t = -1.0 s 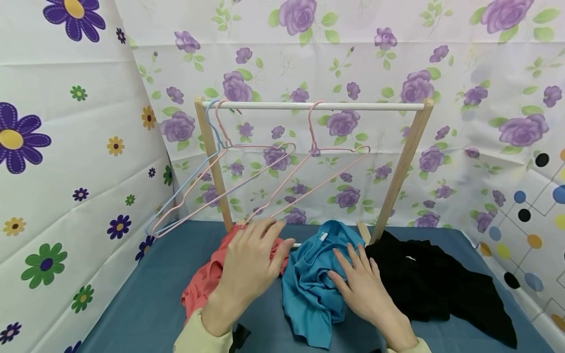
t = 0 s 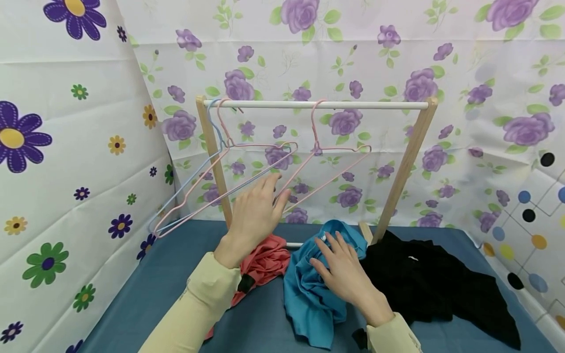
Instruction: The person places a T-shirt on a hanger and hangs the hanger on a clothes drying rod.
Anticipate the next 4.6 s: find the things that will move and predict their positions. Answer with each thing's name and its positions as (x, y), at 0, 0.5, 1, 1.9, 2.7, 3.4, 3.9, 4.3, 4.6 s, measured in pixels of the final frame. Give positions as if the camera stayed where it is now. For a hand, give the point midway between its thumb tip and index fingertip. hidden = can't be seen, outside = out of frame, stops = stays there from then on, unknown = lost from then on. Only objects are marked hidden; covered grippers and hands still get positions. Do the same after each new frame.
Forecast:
pink wire hanger: (316, 152) (316, 151) (312, 145) (278, 147) (221, 160) (202, 192) (199, 202) stops
coral red T-shirt: (260, 266) (260, 266) (260, 266) (260, 266) (260, 266) (232, 265) (235, 261) stops
left hand: (283, 183) (283, 194) (276, 197) (244, 207) (211, 233) (178, 248) (169, 252) stops
right hand: (309, 248) (300, 239) (298, 231) (280, 224) (276, 232) (271, 242) (279, 232) (284, 225) (288, 222)

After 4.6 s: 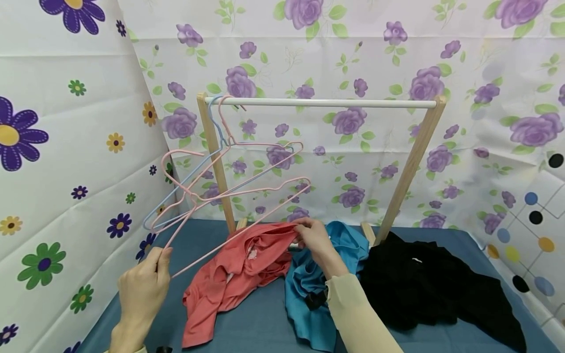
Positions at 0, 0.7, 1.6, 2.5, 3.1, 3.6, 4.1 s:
pink wire hanger: (200, 203) (207, 205) (235, 209) (253, 208) (261, 205) (268, 204) (267, 199)
coral red T-shirt: (241, 269) (247, 270) (287, 281) (295, 288) (298, 286) (301, 283) (303, 280)
left hand: (169, 254) (175, 258) (185, 259) (201, 256) (212, 251) (219, 249) (223, 242)
right hand: (290, 223) (309, 206) (347, 196) (358, 196) (356, 198) (349, 202) (354, 202)

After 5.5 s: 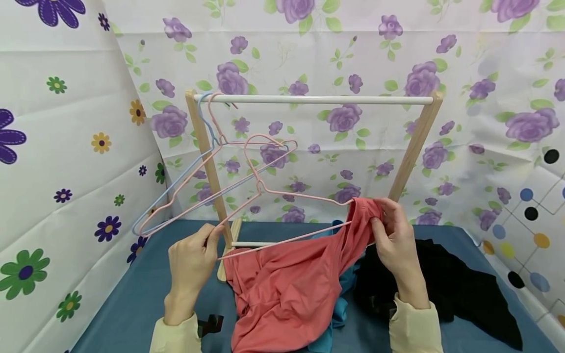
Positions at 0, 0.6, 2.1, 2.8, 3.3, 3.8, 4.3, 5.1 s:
pink wire hanger: (261, 192) (259, 196) (264, 203) (266, 203) (270, 204) (276, 204) (280, 205) (289, 205)
left hand: (219, 233) (215, 236) (216, 239) (216, 240) (219, 240) (224, 240) (228, 240) (235, 241)
right hand: (368, 208) (371, 213) (357, 237) (342, 241) (342, 239) (341, 236) stops

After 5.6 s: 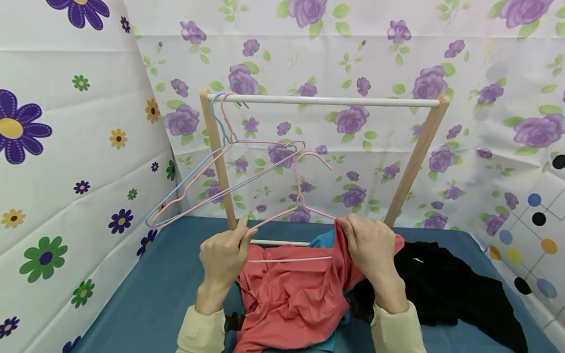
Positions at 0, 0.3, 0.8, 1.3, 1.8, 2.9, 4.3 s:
pink wire hanger: (301, 205) (307, 209) (314, 215) (322, 218) (333, 222) (338, 222) (360, 218)
coral red T-shirt: (296, 291) (298, 292) (299, 292) (303, 291) (307, 291) (306, 268) (312, 277)
left hand: (247, 236) (252, 238) (259, 241) (267, 244) (276, 246) (332, 292) (295, 283)
right hand: (342, 229) (338, 229) (335, 229) (329, 229) (326, 232) (329, 233) (347, 227)

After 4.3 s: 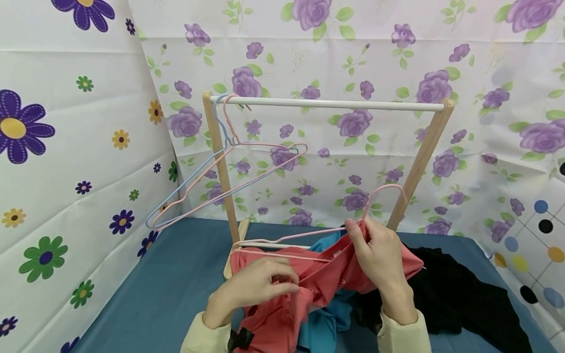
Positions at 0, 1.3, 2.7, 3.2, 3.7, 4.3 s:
pink wire hanger: (362, 222) (375, 219) (357, 226) (353, 226) (348, 226) (338, 228)
left hand: (295, 287) (265, 270) (248, 250) (265, 249) (277, 251) (290, 246)
right hand: (349, 231) (360, 232) (347, 236) (343, 236) (339, 238) (330, 240)

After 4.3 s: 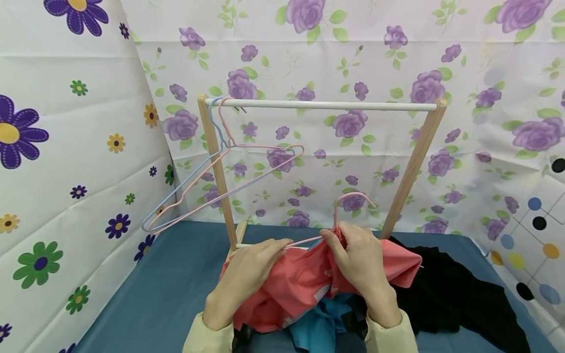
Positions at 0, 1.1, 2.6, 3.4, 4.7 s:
pink wire hanger: (335, 228) (320, 229) (314, 224) (309, 219) (299, 210)
left hand: (287, 247) (308, 238) (285, 230) (271, 228) (250, 229)
right hand: (327, 241) (314, 244) (349, 236) (357, 235) (364, 231)

